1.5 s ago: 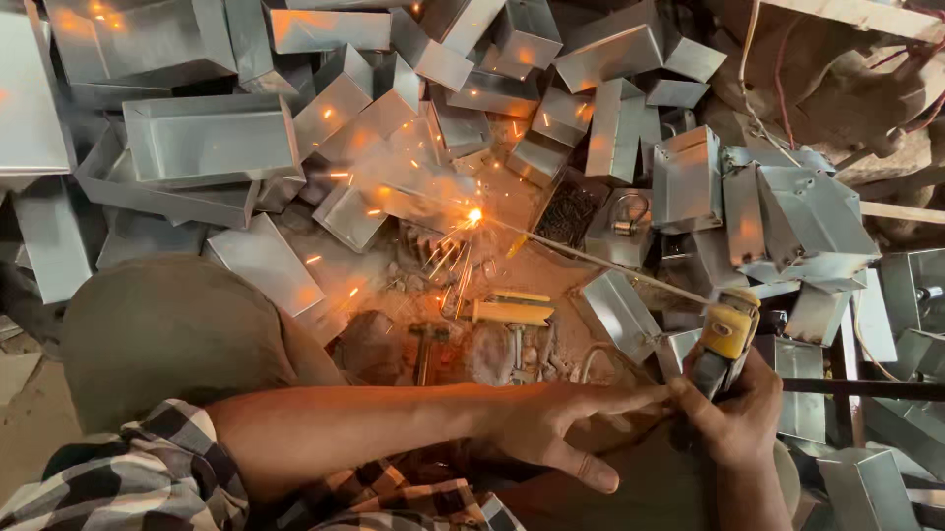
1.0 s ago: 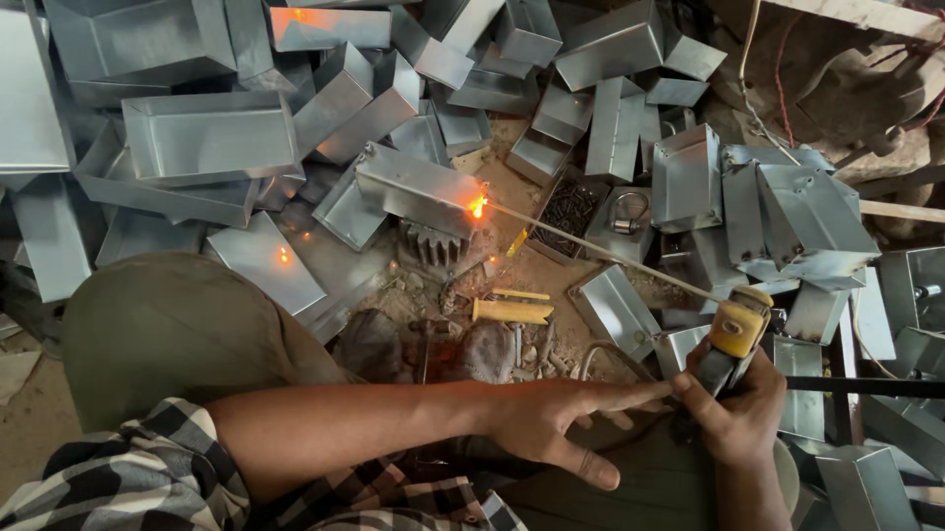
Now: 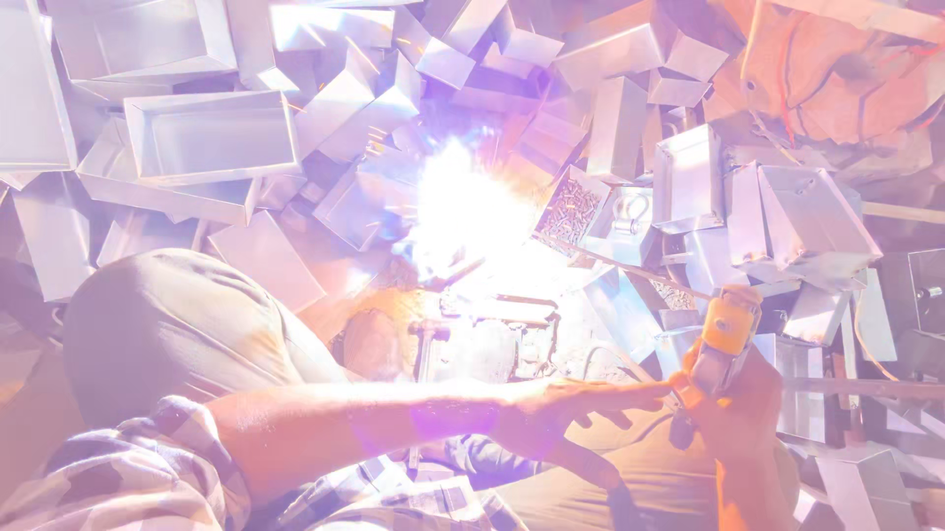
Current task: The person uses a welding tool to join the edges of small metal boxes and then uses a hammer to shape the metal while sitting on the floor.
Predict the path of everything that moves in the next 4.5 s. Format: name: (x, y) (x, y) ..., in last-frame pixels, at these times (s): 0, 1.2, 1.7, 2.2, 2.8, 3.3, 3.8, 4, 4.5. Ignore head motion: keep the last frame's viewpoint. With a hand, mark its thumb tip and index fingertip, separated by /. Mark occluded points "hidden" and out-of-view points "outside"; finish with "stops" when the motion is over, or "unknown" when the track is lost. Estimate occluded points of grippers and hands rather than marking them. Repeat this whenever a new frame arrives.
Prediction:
yellow and black welding electrode holder: (727, 333) (738, 318) (729, 312) stops
small galvanized metal box: (407, 203) (407, 203) (435, 203) (435, 201) (464, 191) (486, 203) (487, 212) stops
left hand: (607, 475)/(663, 375) (537, 412)/(584, 356) (424, 228)/(455, 166) (417, 212)/(441, 175) (431, 204)/(463, 158) (456, 234)/(472, 162) (456, 239)/(471, 168) stops
right hand: (680, 377)/(697, 359) (682, 350)/(710, 342) (672, 346)/(712, 333) (672, 349)/(713, 344) (677, 346)/(723, 345) (676, 348)/(726, 351) (672, 350)/(723, 358) stops

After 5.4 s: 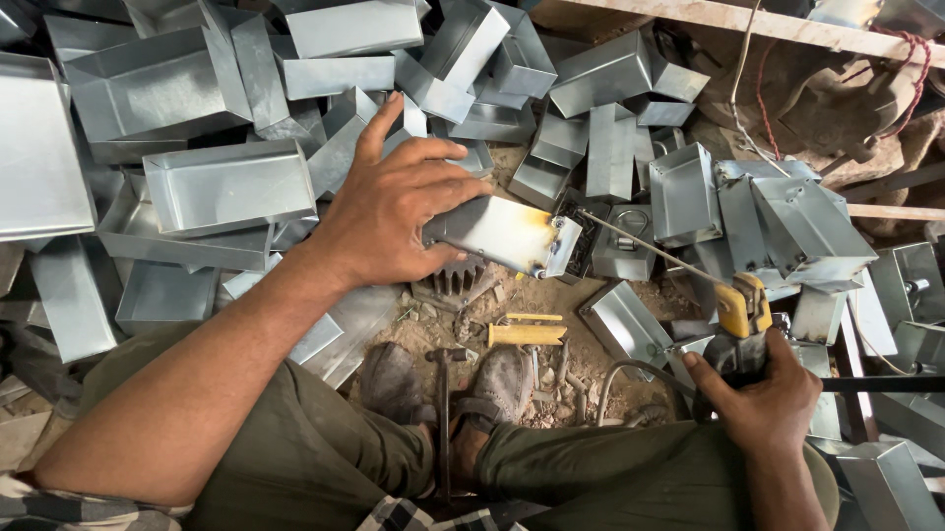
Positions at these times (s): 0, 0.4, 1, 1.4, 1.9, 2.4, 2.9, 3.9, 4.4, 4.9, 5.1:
yellow and black welding electrode holder: (741, 319) (737, 317) (739, 318) (741, 321) (741, 321) (740, 314) (737, 316) (755, 318) (848, 338) (847, 343) (837, 348)
small galvanized metal box: (502, 233) (500, 236) (497, 231) (510, 203) (511, 196) (497, 155) (489, 137) (467, 242) (587, 303) (676, 335) (676, 335)
left hand: (467, 266)/(487, 195) (465, 266)/(487, 200) (458, 261)/(479, 190) (460, 239)/(474, 168) (455, 213)/(483, 173) (437, 165)/(465, 170) (426, 153)/(462, 161) (431, 241)/(460, 214) (562, 303)/(572, 287) (547, 352)/(555, 344) (429, 313)/(452, 280)
right hand: (689, 358)/(734, 355) (688, 357)/(733, 354) (687, 359)/(736, 362) (690, 361)/(744, 364) (692, 359)/(741, 367) (689, 356)/(742, 362) (690, 356)/(739, 363) (700, 352)/(742, 353) (752, 349)/(797, 338) (756, 356)/(803, 343) (753, 364)/(799, 342)

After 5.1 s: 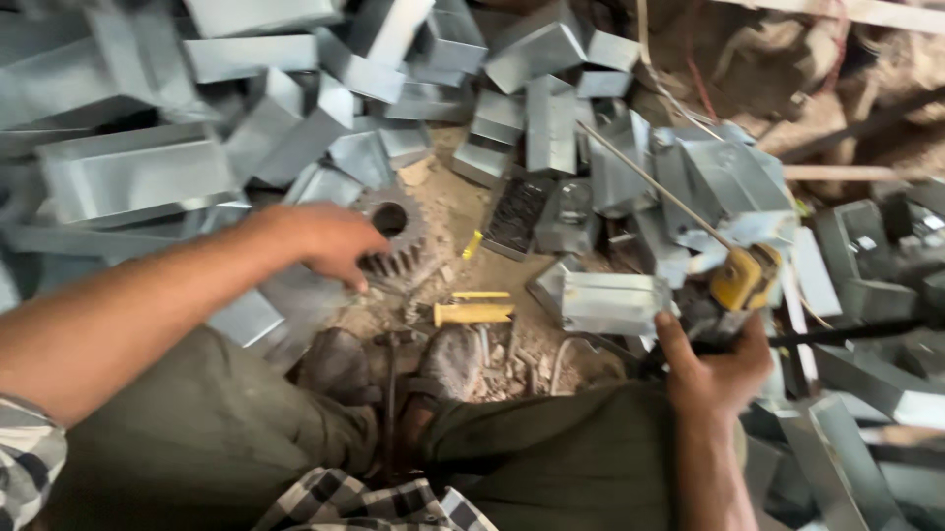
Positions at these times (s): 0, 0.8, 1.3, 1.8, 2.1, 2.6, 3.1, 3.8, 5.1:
yellow and black welding electrode holder: (738, 289) (704, 279) (697, 267) (695, 266) (695, 262) (692, 256) (677, 267) (641, 281) (645, 287)
small galvanized metal box: (136, 174) (136, 174) (132, 159) (143, 151) (242, 189) (327, 213) (353, 193) (362, 201) (356, 191)
left hand: (362, 297)/(386, 263) (170, 141)/(150, 110) (192, 216)/(202, 184) (175, 161)/(177, 140) (268, 170)/(279, 158) (349, 191)/(358, 185) (378, 183)/(385, 160) (359, 218)/(374, 163) (333, 207)/(339, 154)
right hand: (666, 313)/(707, 288) (642, 313)/(682, 301) (639, 304)/(682, 295) (639, 303)/(683, 306) (641, 305)/(692, 312) (634, 297)/(682, 290) (623, 303)/(670, 293) (588, 323)/(628, 294) (597, 328)/(625, 298)

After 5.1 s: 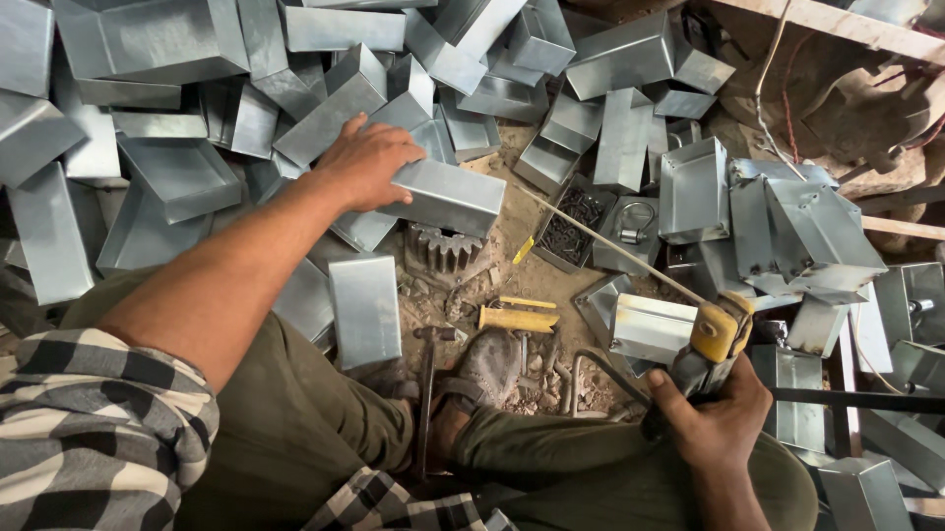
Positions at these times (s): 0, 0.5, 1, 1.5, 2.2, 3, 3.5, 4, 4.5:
yellow and black welding electrode holder: (716, 339) (712, 340) (729, 347) (711, 340) (714, 336) (708, 340) (738, 344) (726, 351) (720, 347)
right hand: (658, 372)/(691, 347) (653, 373)/(687, 345) (667, 375)/(700, 357) (654, 373)/(687, 344) (654, 371)/(689, 348) (657, 380)/(696, 339) (673, 372)/(702, 358) (669, 384)/(697, 367) (664, 384)/(692, 366)

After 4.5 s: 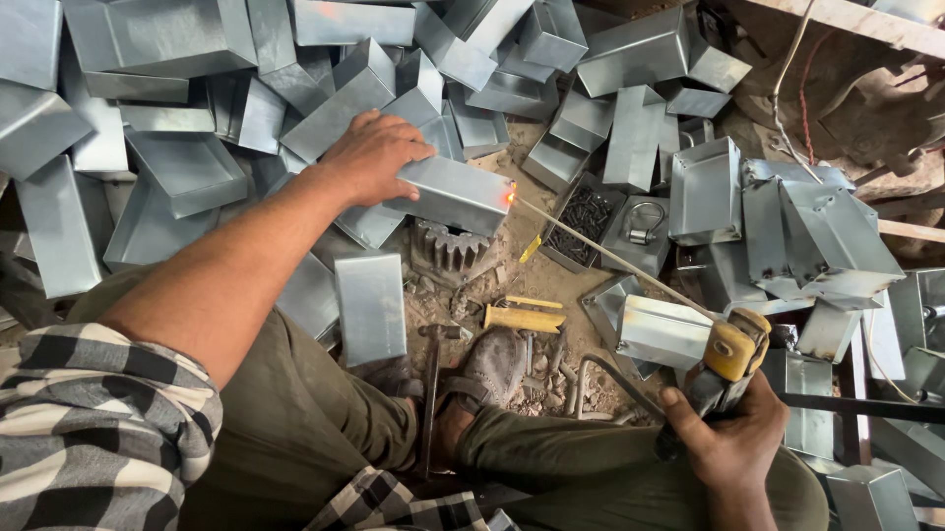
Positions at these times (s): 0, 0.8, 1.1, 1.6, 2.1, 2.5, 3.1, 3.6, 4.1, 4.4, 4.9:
yellow and black welding electrode holder: (731, 355) (750, 373) (745, 373) (743, 375) (735, 372) (739, 374) (774, 373) (763, 367) (756, 362) stops
small galvanized metal box: (449, 193) (450, 196) (450, 195) (451, 194) (449, 197) (447, 200) (447, 201) (445, 200) (443, 225) (441, 220) (443, 215)
left hand: (413, 201)/(432, 152) (413, 202)/(434, 154) (413, 200)/(433, 153) (413, 200)/(434, 151) (412, 201)/(432, 154) (414, 203)/(431, 162) (410, 205)/(428, 160) (416, 209)/(431, 160) (407, 265)/(420, 230) (423, 257)/(414, 233) (426, 176)/(428, 184)
right hand: (672, 391)/(701, 373) (685, 397)/(715, 382) (683, 398)/(711, 383) (683, 408)/(708, 393) (678, 407)/(705, 391) (683, 412)/(702, 391) (698, 398)/(722, 389) (692, 396)/(721, 386) (688, 392)/(720, 375) (686, 393)/(718, 374) (684, 387)/(718, 368)

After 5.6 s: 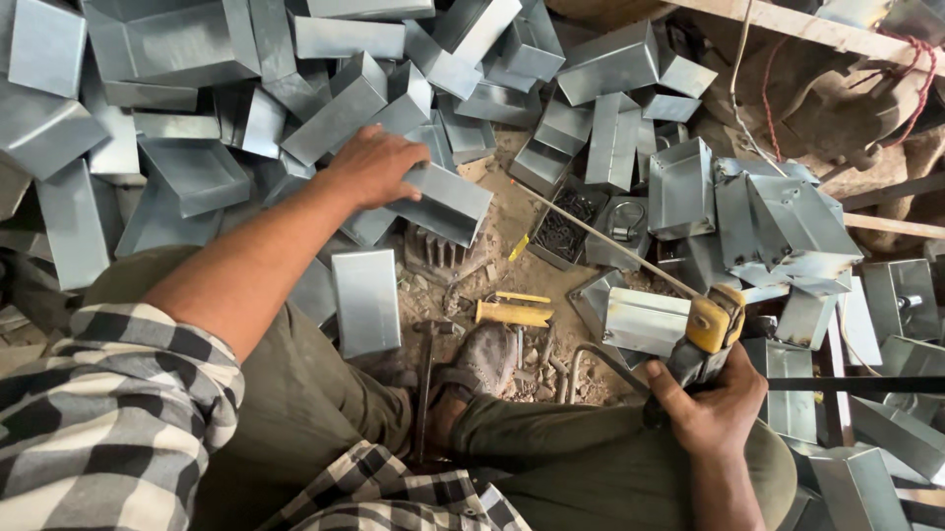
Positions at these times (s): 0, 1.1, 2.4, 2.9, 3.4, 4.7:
yellow and black welding electrode holder: (710, 330) (694, 261) (550, 333) stops
small galvanized metal box: (433, 199) (440, 197) (451, 197) (436, 218) (424, 224) (448, 206)
small metal hammer: (425, 375) (425, 375) (425, 375) (444, 374) (458, 349) (533, 237)
left hand: (417, 202)/(420, 167) (424, 209)/(435, 163) (438, 210)/(449, 164) (424, 187)/(437, 178) (425, 198)/(415, 188) (422, 192)/(459, 168)
right hand: (654, 363)/(687, 336) (637, 288)/(657, 283) (498, 316)/(516, 314) (429, 376)/(453, 370) (455, 352)/(454, 362) (564, 267)/(550, 271)

